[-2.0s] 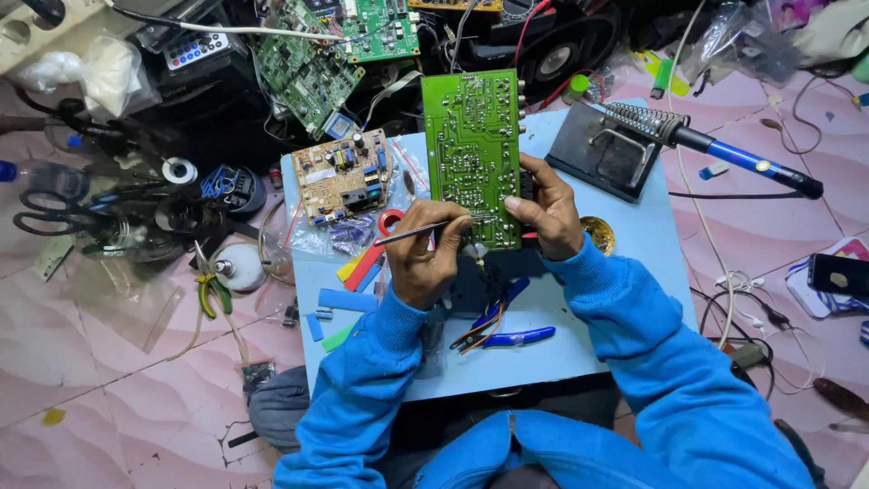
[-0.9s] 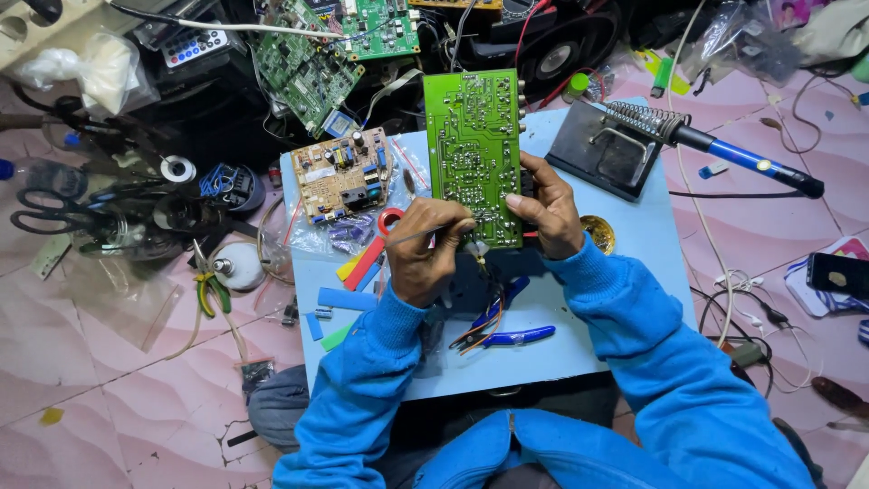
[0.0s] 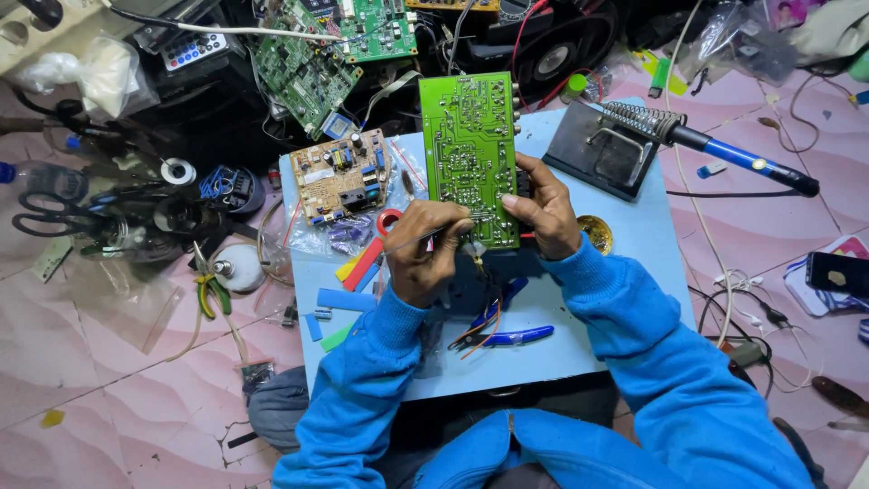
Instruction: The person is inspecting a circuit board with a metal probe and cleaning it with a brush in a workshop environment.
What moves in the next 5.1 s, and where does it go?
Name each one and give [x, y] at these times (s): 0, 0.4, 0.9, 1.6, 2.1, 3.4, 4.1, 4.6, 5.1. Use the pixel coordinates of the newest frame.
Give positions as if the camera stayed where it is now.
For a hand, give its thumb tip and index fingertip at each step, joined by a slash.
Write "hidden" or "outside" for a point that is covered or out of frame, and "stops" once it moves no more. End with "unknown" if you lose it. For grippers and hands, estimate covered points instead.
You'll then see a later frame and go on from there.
green circuit board with dangling wires: [470, 158] [470, 159] [474, 156] [451, 177] [491, 141] [475, 157] stops
thin metal probe: [434, 232] [427, 231] [434, 233] [367, 220] [416, 243] [434, 236] [431, 233] stops
left hand: [470, 217]/[469, 217] [464, 214]/[466, 215] [469, 216]/[466, 218] [404, 197]/[408, 198] [466, 217]/[459, 207] [477, 223]/[481, 217] [473, 221]/[475, 219] [471, 217]/[471, 216] [467, 217]/[469, 218]
right hand: [504, 205]/[503, 160] [503, 205]/[504, 159] [505, 206]/[508, 158] [483, 224]/[488, 195] [522, 188]/[528, 145] [510, 202]/[510, 157] stops

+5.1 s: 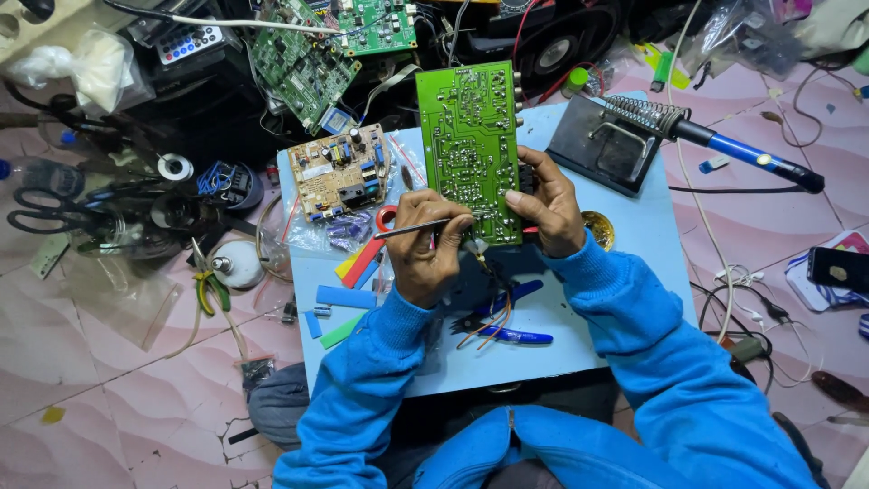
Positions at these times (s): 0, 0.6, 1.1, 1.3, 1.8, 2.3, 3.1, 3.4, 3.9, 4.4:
thin metal probe: [426, 225] [436, 261] [447, 265] [437, 252] [422, 228] [443, 231] stops
left hand: [467, 214]/[469, 214] [482, 227]/[480, 220] [489, 229]/[489, 223] [481, 220]/[478, 214] [465, 209]/[463, 205] [485, 220]/[485, 218] [474, 216]/[475, 211] stops
right hand: [505, 200]/[508, 154] [492, 217]/[495, 163] [490, 208]/[493, 168] [489, 208]/[489, 166] [494, 213]/[492, 160] [493, 210]/[491, 162] stops

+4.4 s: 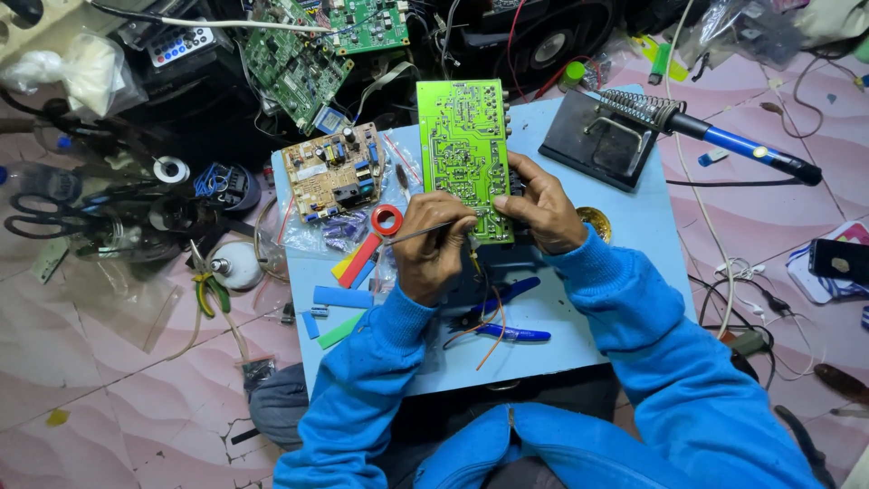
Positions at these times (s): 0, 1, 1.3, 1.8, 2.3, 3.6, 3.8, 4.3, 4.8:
green circuit board with dangling wires: [464, 160] [464, 160] [467, 157] [475, 153] [486, 143] [484, 149] [482, 147] [470, 160] [469, 163]
thin metal probe: [434, 228] [434, 230] [434, 230] [419, 229] [414, 231] [426, 230] [429, 232] [442, 241] [445, 242]
left hand: [473, 214]/[473, 215] [472, 219]/[474, 214] [472, 219]/[472, 213] [459, 217]/[464, 210] [457, 213]/[458, 208] [469, 215]/[470, 213] [472, 215]/[473, 212] [487, 230]/[489, 227] [490, 229]/[490, 224]
right hand: [493, 204]/[488, 155] [495, 202]/[487, 155] [489, 207]/[488, 152] [503, 197]/[501, 178] [521, 166]/[512, 144] [516, 168]/[506, 146] [519, 169]/[507, 148] [512, 168]/[495, 156] [510, 169]/[493, 158]

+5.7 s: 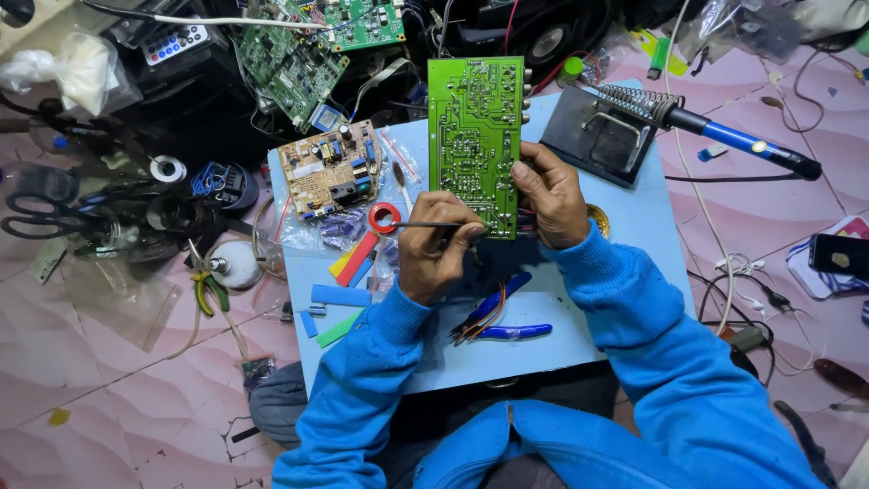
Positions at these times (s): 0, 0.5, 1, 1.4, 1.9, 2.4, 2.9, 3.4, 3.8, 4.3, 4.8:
thin metal probe: [437, 225] [437, 226] [443, 224] [440, 221] [444, 224] [443, 226] [446, 228] [445, 225] [450, 233] [455, 239] [457, 245]
left hand: [478, 223]/[479, 224] [480, 224]/[483, 225] [483, 223]/[486, 226] [481, 222]/[482, 226] [482, 224]/[485, 227] [486, 227]/[487, 227] [487, 231]/[490, 231] [484, 224]/[486, 226] [488, 227]/[492, 230] [497, 235]/[500, 235] [497, 236]/[502, 238]

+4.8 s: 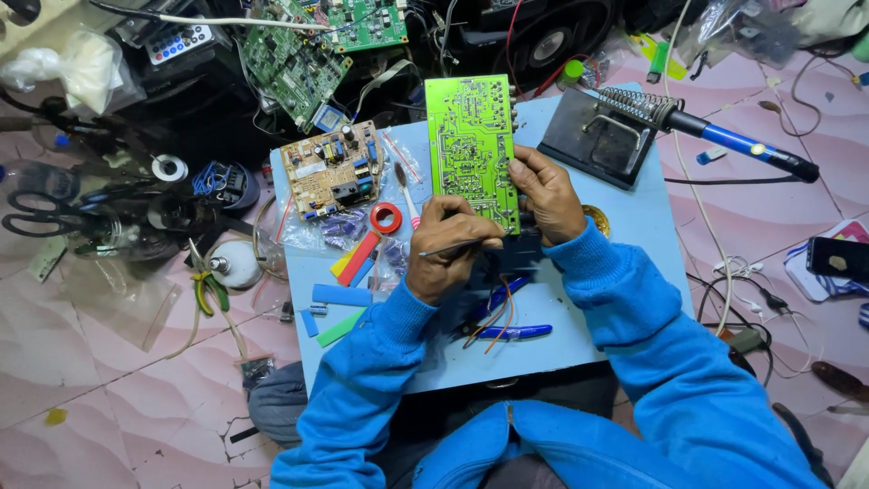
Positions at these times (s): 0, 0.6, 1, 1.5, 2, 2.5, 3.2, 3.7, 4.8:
green circuit board with dangling wires: [472, 155] [470, 154] [477, 148] [490, 142] [494, 141] [498, 137] [523, 145] [504, 128] [489, 146]
thin metal probe: [459, 246] [459, 244] [437, 228] [412, 219] [413, 219] [414, 220] [421, 225] [428, 232] [426, 233]
left hand: [498, 237]/[503, 239] [499, 237]/[503, 235] [483, 219]/[486, 220] [454, 207]/[455, 205] [456, 207]/[458, 209] [456, 209]/[457, 210] [463, 212]/[466, 207] [469, 211]/[465, 201] [471, 214]/[471, 214]
right hand: [514, 162]/[499, 149] [511, 160]/[496, 146] [517, 163]/[505, 146] [530, 151]/[518, 140] [515, 163]/[519, 145] [520, 161]/[523, 143] [514, 193]/[558, 172] [525, 154]/[526, 139] [512, 167]/[509, 154]

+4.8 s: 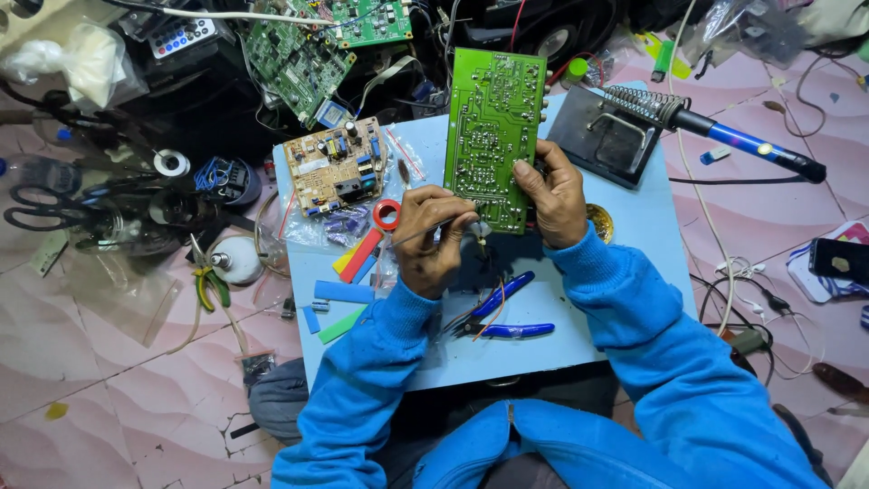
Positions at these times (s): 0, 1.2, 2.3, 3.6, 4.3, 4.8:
green circuit board with dangling wires: [493, 141] [500, 136] [484, 154] [484, 152] [487, 150] [482, 157]
thin metal probe: [429, 228] [420, 220] [410, 230] [412, 229] [407, 228] [396, 234]
left hand: [475, 209]/[474, 209] [460, 209]/[463, 211] [454, 203]/[453, 199] [459, 207]/[461, 204] [451, 205]/[453, 199] [438, 205]/[441, 200]

